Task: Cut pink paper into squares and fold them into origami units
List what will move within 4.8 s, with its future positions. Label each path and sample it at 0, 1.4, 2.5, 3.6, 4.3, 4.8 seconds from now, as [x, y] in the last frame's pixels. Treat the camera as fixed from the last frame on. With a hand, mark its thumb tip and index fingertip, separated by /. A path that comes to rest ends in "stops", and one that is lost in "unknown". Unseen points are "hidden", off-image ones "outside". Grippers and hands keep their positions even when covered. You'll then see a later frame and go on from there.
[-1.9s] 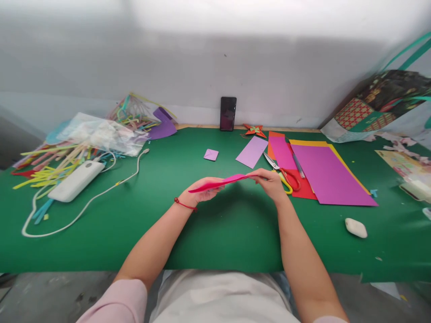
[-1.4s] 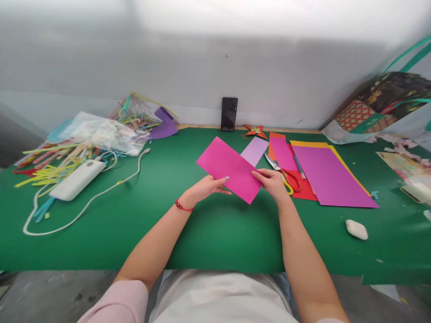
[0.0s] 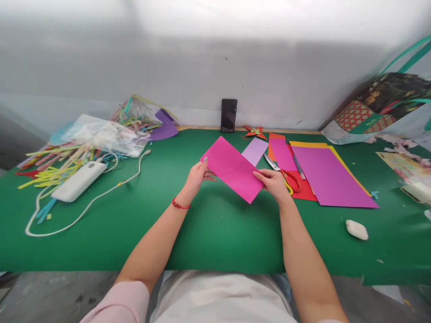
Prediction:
bright pink paper sheet: [232, 169] [222, 166] [227, 194] [230, 172] [231, 171] [223, 164]
left hand: [212, 159]/[215, 166] [227, 179]/[229, 176] [227, 172]/[230, 171] [224, 169]/[226, 175] [226, 169]/[221, 184] [227, 171]/[223, 191]
right hand: [252, 173]/[251, 176] [256, 167]/[253, 170] [247, 171]/[241, 181] [244, 173]/[243, 175] [244, 174]/[243, 182] [246, 173]/[243, 176]

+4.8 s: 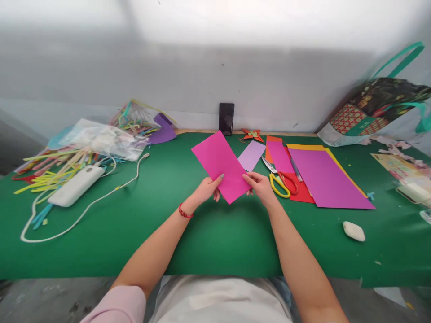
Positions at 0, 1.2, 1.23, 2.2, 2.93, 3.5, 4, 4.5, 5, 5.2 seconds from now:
bright pink paper sheet: [221, 167] [199, 163] [199, 163] [195, 169] stops
scissors with yellow and red handles: [276, 175] [272, 174] [272, 173] [240, 181] stops
left hand: [225, 175]/[221, 195] [223, 173]/[225, 185] [223, 172]/[225, 185] [223, 174]/[230, 186] stops
right hand: [243, 176]/[240, 179] [273, 184]/[276, 173] [273, 183]/[276, 172] [234, 180]/[230, 182] stops

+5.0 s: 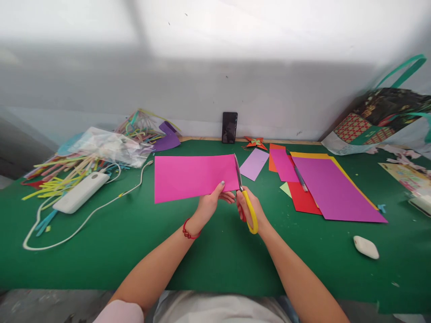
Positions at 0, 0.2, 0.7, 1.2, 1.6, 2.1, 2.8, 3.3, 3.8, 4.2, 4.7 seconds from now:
bright pink paper sheet: [198, 177] [198, 177] [198, 178] [198, 179] [198, 179] [199, 178] [199, 178] [203, 178] [205, 176] [212, 179] [224, 173]
scissors with yellow and red handles: [242, 193] [242, 193] [242, 193] [242, 193] [242, 193] [242, 193] [244, 189] [271, 182] stops
left hand: [225, 182]/[234, 194] [225, 182]/[235, 195] [225, 182]/[236, 195] [226, 183]/[236, 195] [226, 182]/[236, 195] [227, 183]/[236, 196] [228, 183]/[235, 198] [229, 186]/[235, 202] [231, 185]/[235, 200] [234, 185]/[240, 203] [225, 179]/[234, 200]
right hand: [236, 192]/[234, 193] [236, 192]/[233, 194] [235, 191]/[233, 194] [235, 191]/[233, 195] [236, 190]/[233, 195] [236, 190]/[234, 196] [239, 188]/[239, 200] [266, 184]/[277, 177] [279, 182]/[275, 179] [241, 186]/[242, 197] [248, 182]/[249, 190]

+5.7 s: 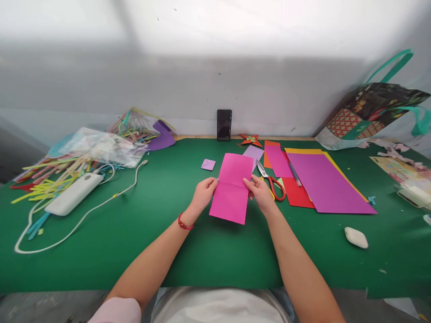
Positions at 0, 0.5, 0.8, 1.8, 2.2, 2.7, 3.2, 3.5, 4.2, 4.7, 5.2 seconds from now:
bright pink paper sheet: [233, 187] [234, 184] [226, 182] [208, 174] [211, 175] [211, 173] [220, 175] [221, 177] [222, 177] [224, 176] [220, 173]
scissors with yellow and red handles: [267, 179] [264, 176] [264, 176] [261, 174] [260, 171] [260, 170] [251, 165] [251, 165] [251, 165] [251, 165] [261, 171]
right hand: [244, 179]/[241, 178] [262, 179]/[260, 177] [267, 185]/[266, 181] [266, 188]/[264, 184] [268, 185]/[270, 188] [268, 186]/[270, 190] [226, 140]/[233, 135] [220, 139]/[224, 135] [221, 138]/[225, 133] [273, 169]/[271, 168] [261, 188]/[266, 173]

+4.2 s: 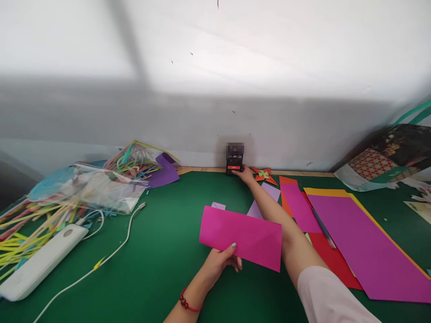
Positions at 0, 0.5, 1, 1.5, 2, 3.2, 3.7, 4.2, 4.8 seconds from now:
bright pink paper sheet: [240, 237] [242, 236] [237, 230] [235, 205] [245, 224] [249, 225] stops
scissors with yellow and red handles: [297, 260] [297, 260] [302, 250] [280, 231] [271, 252] stops
left hand: [236, 243]/[240, 259] [240, 246]/[242, 256] [238, 242]/[237, 251] [236, 210]/[238, 217] [233, 218]/[233, 219] [236, 220]/[240, 218] stops
right hand: [232, 171]/[236, 165] [300, 221]/[296, 217] [287, 246]/[290, 223] [276, 240]/[275, 221] [270, 215]/[266, 220] [243, 176]/[237, 175] [242, 174]/[237, 170] [240, 174]/[236, 169] [238, 174]/[236, 167]

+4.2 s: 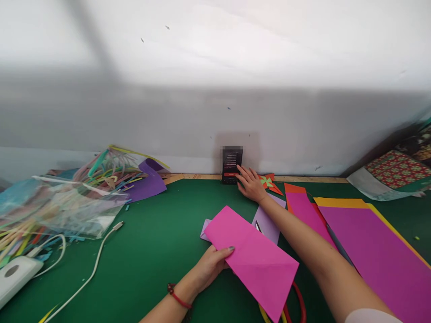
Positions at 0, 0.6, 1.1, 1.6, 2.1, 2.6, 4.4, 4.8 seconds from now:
bright pink paper sheet: [250, 256] [249, 255] [249, 255] [249, 255] [249, 255] [248, 253] [249, 241] [252, 248]
right hand: [238, 182]/[234, 177] [236, 183]/[234, 174] [235, 184]/[232, 175] [236, 183]/[234, 174] [241, 181]/[234, 178] [263, 199]/[256, 190] [276, 290]/[275, 286] [303, 274]/[303, 271]

